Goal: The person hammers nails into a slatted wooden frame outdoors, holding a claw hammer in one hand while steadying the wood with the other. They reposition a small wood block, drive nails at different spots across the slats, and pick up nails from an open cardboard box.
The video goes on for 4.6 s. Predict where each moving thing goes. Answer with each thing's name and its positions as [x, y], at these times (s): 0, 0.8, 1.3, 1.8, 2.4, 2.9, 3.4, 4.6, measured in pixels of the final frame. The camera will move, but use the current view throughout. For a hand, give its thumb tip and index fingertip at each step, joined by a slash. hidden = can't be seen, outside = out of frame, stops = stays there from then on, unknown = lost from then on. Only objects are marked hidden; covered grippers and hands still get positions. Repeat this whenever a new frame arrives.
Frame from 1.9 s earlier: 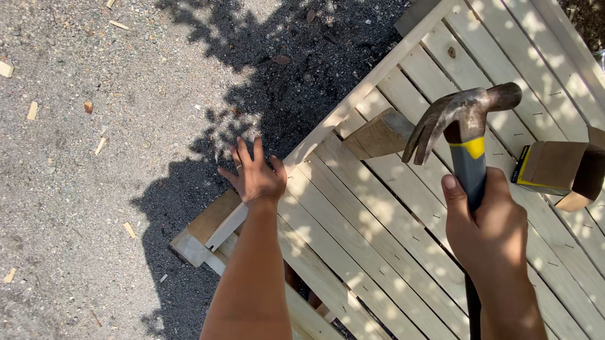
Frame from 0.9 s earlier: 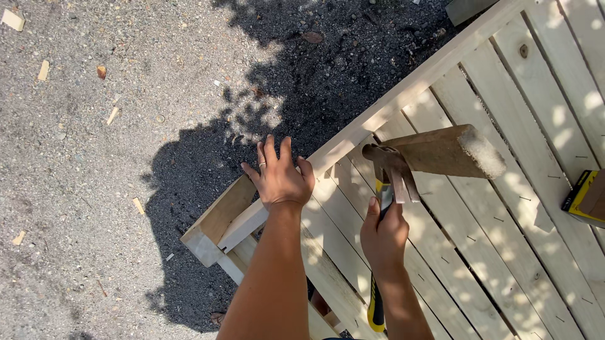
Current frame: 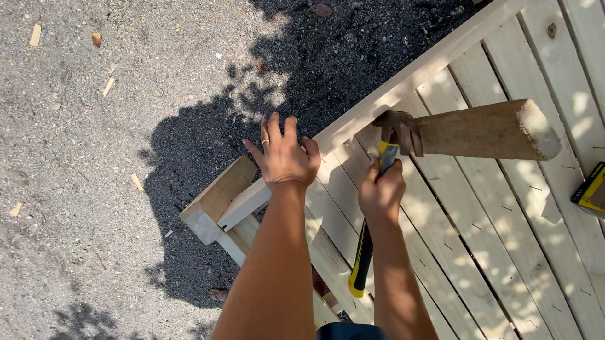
claw hammer with yellow and black handle: [387, 159] [386, 161] [390, 160] [377, 230] [359, 221] [364, 255] [427, 312] [474, 304]
pointed wooden wedge block: [480, 131] [480, 131] [480, 131] [480, 131] outside [408, 280] [439, 298] [443, 242]
left hand: [304, 148]/[292, 125] [308, 149]/[295, 128] [305, 147]/[293, 125] [307, 135]/[288, 103] [524, 247]/[535, 212] [380, 234]/[362, 216] [395, 225]/[390, 205] [417, 195]/[401, 160]
right hand: [375, 160]/[382, 167] [376, 159]/[383, 166] [376, 166]/[381, 173] [366, 224]/[368, 237] [351, 226]/[356, 236] [357, 259]/[363, 259] [416, 309]/[408, 314] [451, 287]/[445, 289]

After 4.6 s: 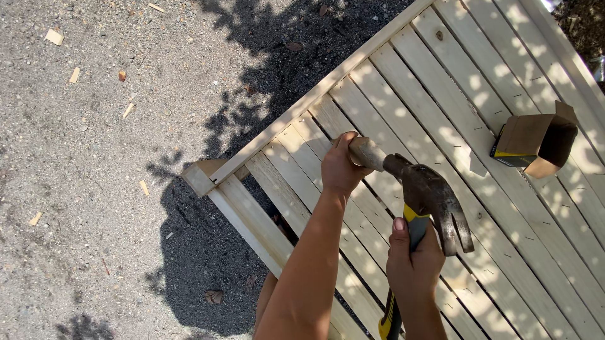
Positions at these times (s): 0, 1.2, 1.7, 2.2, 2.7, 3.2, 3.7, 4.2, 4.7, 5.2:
claw hammer with yellow and black handle: [415, 229] [348, 256] [321, 231] [320, 235] [339, 239] [344, 239] [367, 253] [425, 232] [418, 223] [345, 237]
pointed wooden wedge block: [363, 152] [354, 145] [354, 145] [363, 158] [369, 166] [374, 149] [369, 141] [369, 145] stops
left hand: [375, 166]/[357, 136] [316, 161]/[313, 132] [330, 173]/[315, 119] [351, 175]/[340, 150] [371, 184]/[364, 161] [382, 175]/[370, 144] [378, 164]/[365, 135] [378, 168]/[368, 140] [376, 167]/[366, 140] [260, 146]/[260, 121]
right hand: [394, 216]/[394, 224] [337, 251]/[339, 263] [317, 231]/[326, 224] [317, 235]/[326, 227] [328, 239]/[339, 231] [332, 237]/[342, 236] [355, 242]/[359, 237] [403, 216]/[406, 223] [402, 217]/[402, 227] [334, 234]/[332, 236]

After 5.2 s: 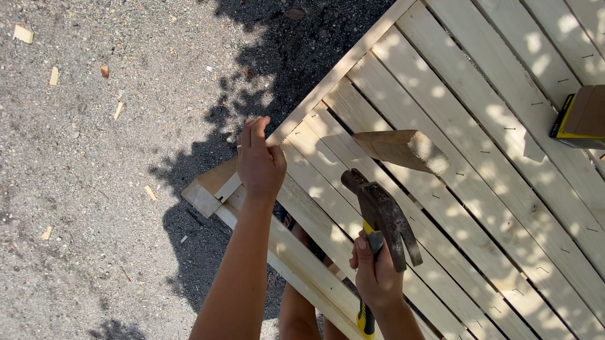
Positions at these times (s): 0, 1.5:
claw hammer with yellow and black handle: [374, 242] [345, 167]
left hand: [269, 145]/[265, 116] [270, 145]/[262, 131]
right hand: [362, 241]/[359, 240] [332, 167]/[337, 178]

